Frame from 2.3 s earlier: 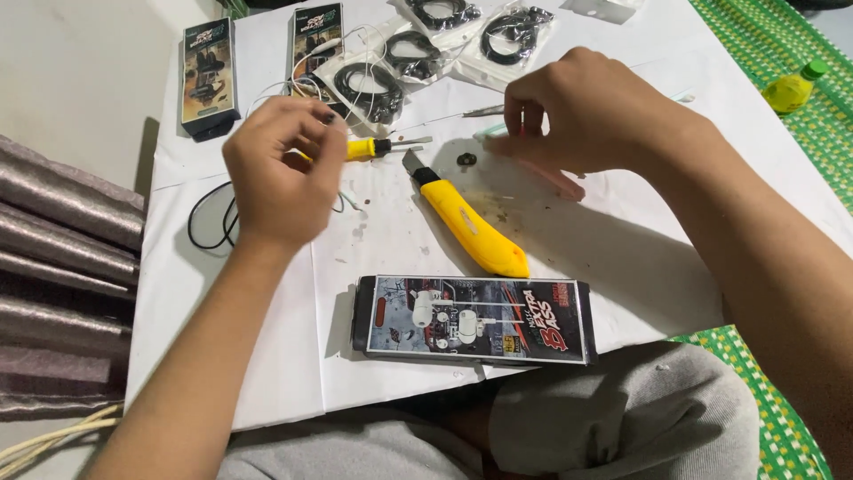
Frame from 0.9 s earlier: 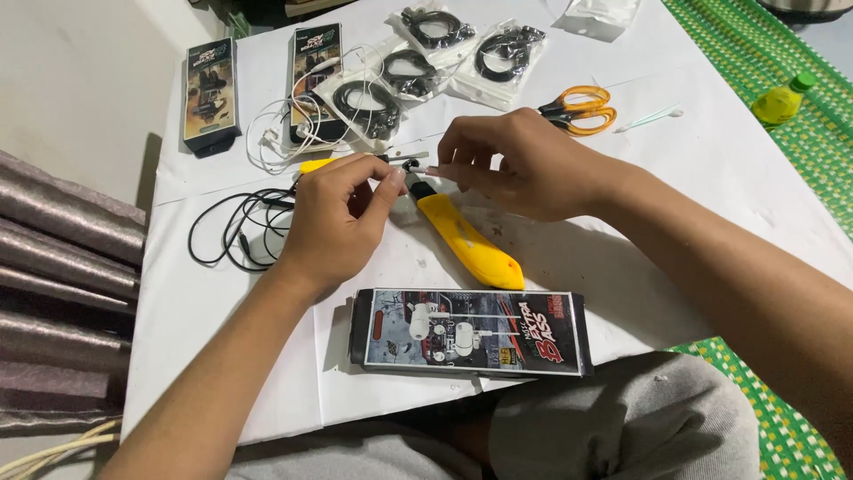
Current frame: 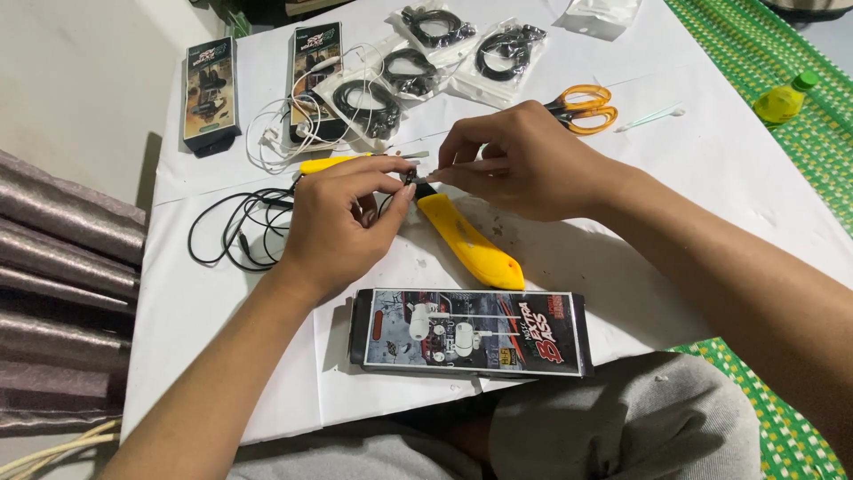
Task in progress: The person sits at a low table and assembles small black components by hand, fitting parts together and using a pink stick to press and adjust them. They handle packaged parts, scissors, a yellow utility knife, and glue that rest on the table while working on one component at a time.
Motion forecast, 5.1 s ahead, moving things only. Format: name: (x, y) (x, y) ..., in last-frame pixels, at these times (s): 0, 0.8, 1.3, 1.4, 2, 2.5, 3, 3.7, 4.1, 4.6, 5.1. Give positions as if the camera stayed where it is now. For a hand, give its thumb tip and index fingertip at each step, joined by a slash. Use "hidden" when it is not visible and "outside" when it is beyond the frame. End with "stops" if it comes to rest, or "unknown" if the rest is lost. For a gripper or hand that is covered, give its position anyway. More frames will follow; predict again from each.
black wired earphone: (409, 176) (404, 174) (409, 173) (406, 176) (400, 183) (405, 187) (402, 185) (409, 194) (407, 190) (411, 192) (420, 191)
left hand: (407, 191)/(410, 200) (402, 195)/(408, 187) (402, 197)/(408, 186) (403, 197)/(409, 188) (401, 193)/(392, 194) (410, 195)/(408, 177) (402, 190)/(398, 176) (400, 201)/(402, 190) (411, 198)/(405, 183) (411, 200)/(405, 185) (415, 202)/(418, 186)
right hand: (456, 174)/(444, 170) (445, 169)/(454, 164) (448, 172)/(452, 165) (451, 176)/(455, 173) (447, 179)/(452, 176) (444, 179)/(448, 174) (447, 172)/(456, 171) (446, 186)/(449, 176) (447, 180)/(452, 174) (440, 186)/(449, 178) (449, 185)/(443, 175)

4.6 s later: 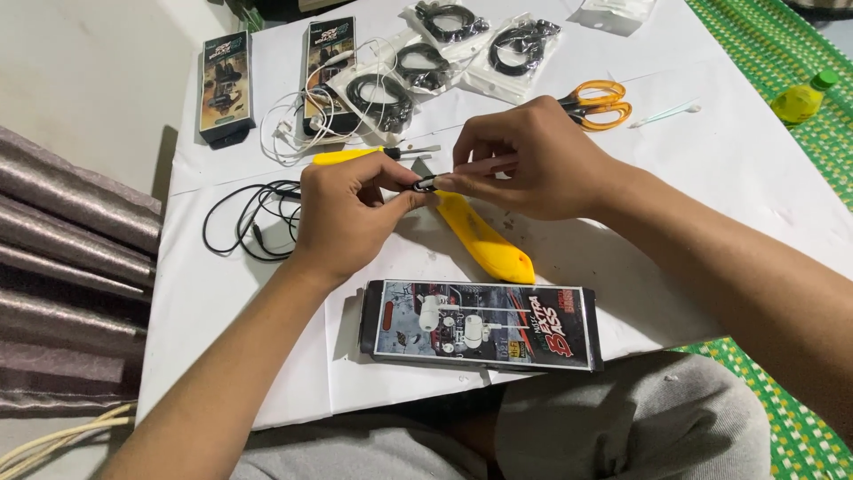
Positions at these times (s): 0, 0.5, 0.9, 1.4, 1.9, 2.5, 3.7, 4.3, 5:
black wired earphone: (422, 185) (432, 184) (437, 184) (425, 171) (426, 171) (401, 172) (408, 178) (413, 171) (427, 187)
pink stick: (482, 165) (474, 167) (469, 172) (460, 164) (450, 164) (419, 167) (421, 171) (415, 163) (432, 177)
left hand: (423, 193)/(416, 178) (426, 195)/(430, 179) (421, 200)/(433, 179) (418, 179)/(422, 162) (425, 173)/(418, 162) (422, 173)/(411, 165) (426, 182)/(412, 183) (424, 181)/(422, 176) (429, 198)/(424, 184)
right hand: (451, 179)/(460, 172) (461, 178)/(455, 168) (471, 184)/(455, 168) (455, 166)/(463, 172) (457, 159)/(459, 181) (430, 159)/(432, 173) (435, 175)/(434, 175) (429, 159)/(431, 199) (445, 161)/(463, 205)

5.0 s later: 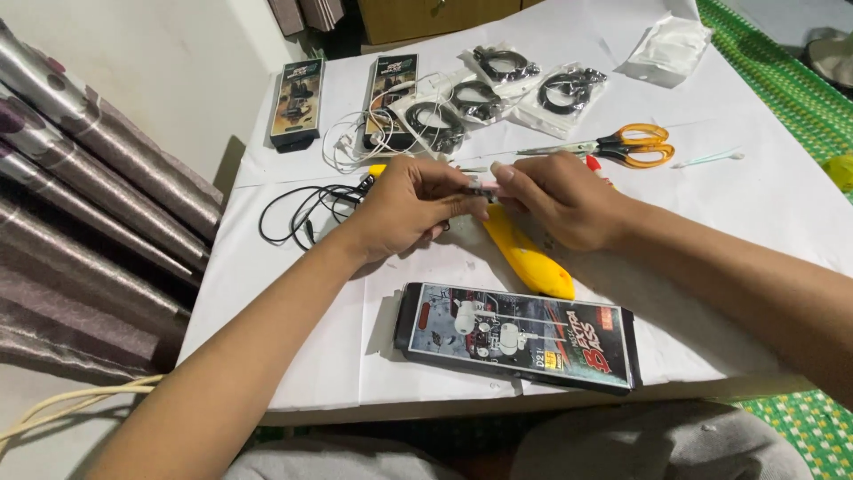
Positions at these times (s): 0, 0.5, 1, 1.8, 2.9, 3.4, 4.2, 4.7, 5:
black wired earphone: (481, 196) (481, 200) (487, 214) (485, 217) (479, 210) (483, 200) stops
pink stick: (488, 187) (473, 194) (486, 180) (478, 214) (469, 204) (478, 194) (481, 193) (490, 187) (484, 197)
left hand: (483, 206)/(479, 193) (489, 212)/(485, 208) (485, 227)/(485, 205) (486, 226)/(480, 209) (491, 218)/(479, 201) (490, 215)/(480, 206) (496, 212)/(483, 206) (490, 212)/(480, 200) (490, 216)/(482, 205)
right hand: (504, 171)/(514, 219) (494, 183)/(491, 207) (502, 172)/(503, 206) (489, 195)/(494, 215) (485, 187)/(490, 209) (493, 179)/(501, 213) (494, 177)/(507, 220) (501, 170)/(514, 222) (493, 181)/(499, 218)

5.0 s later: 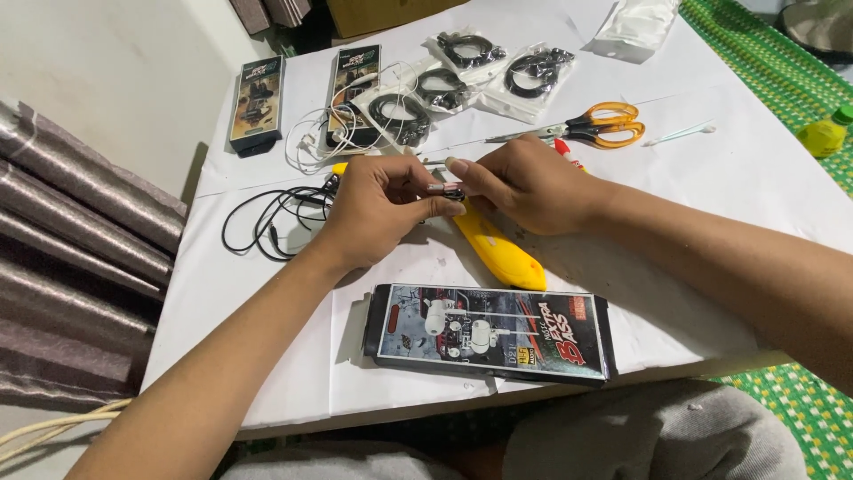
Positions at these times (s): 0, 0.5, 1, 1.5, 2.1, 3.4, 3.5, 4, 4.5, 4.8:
black wired earphone: (453, 195) (454, 197) (453, 196) (459, 195) (448, 194) (435, 186) (434, 189) (438, 187) stops
left hand: (456, 207)/(447, 196) (461, 209)/(454, 197) (456, 208)/(447, 198) (459, 207)/(451, 197) (462, 202)/(460, 203) (433, 198)/(434, 195) (434, 201)/(433, 197) (434, 198)/(430, 188) stops
right hand: (456, 169)/(468, 207) (456, 175)/(464, 185) (463, 170)/(490, 191) (461, 173)/(481, 191) (456, 175)/(472, 193) (461, 189)/(470, 211) (462, 190)/(468, 208) (466, 181)/(474, 212) (466, 182)/(467, 205) (466, 181)/(465, 205)

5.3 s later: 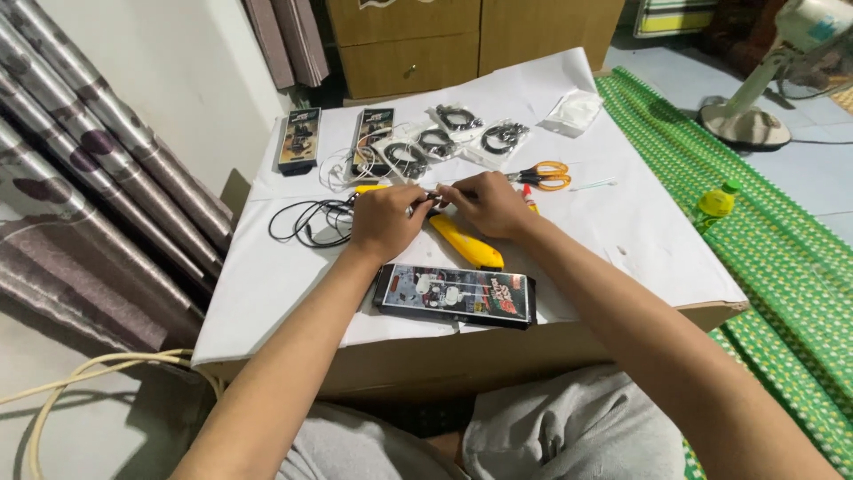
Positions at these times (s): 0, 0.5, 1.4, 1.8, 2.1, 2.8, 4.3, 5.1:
right hand: (446, 190)/(446, 208) (445, 190)/(446, 208) (450, 185)/(451, 197) (450, 193)/(453, 195) (449, 195)/(450, 192) (447, 183)/(462, 189) stops

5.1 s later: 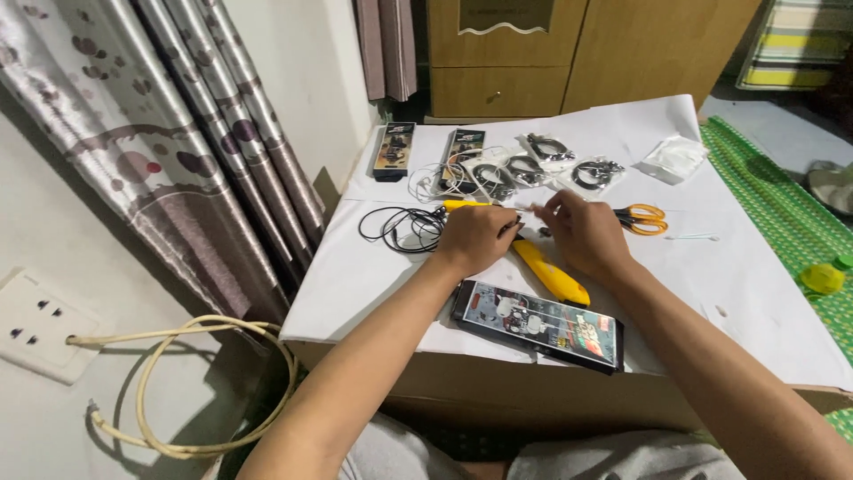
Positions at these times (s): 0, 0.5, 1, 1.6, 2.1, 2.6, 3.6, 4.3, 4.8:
black wired earphone: (514, 220) (516, 223) (515, 220) (523, 213) (522, 207) stops
left hand: (512, 225)/(510, 231) (516, 227)/(509, 231) (516, 227)/(518, 222) (516, 221)/(519, 214) stops
right hand: (544, 214)/(551, 212) (541, 221)/(550, 226) (538, 225)/(537, 219) (552, 210)/(548, 226) (551, 200)/(545, 226) stops

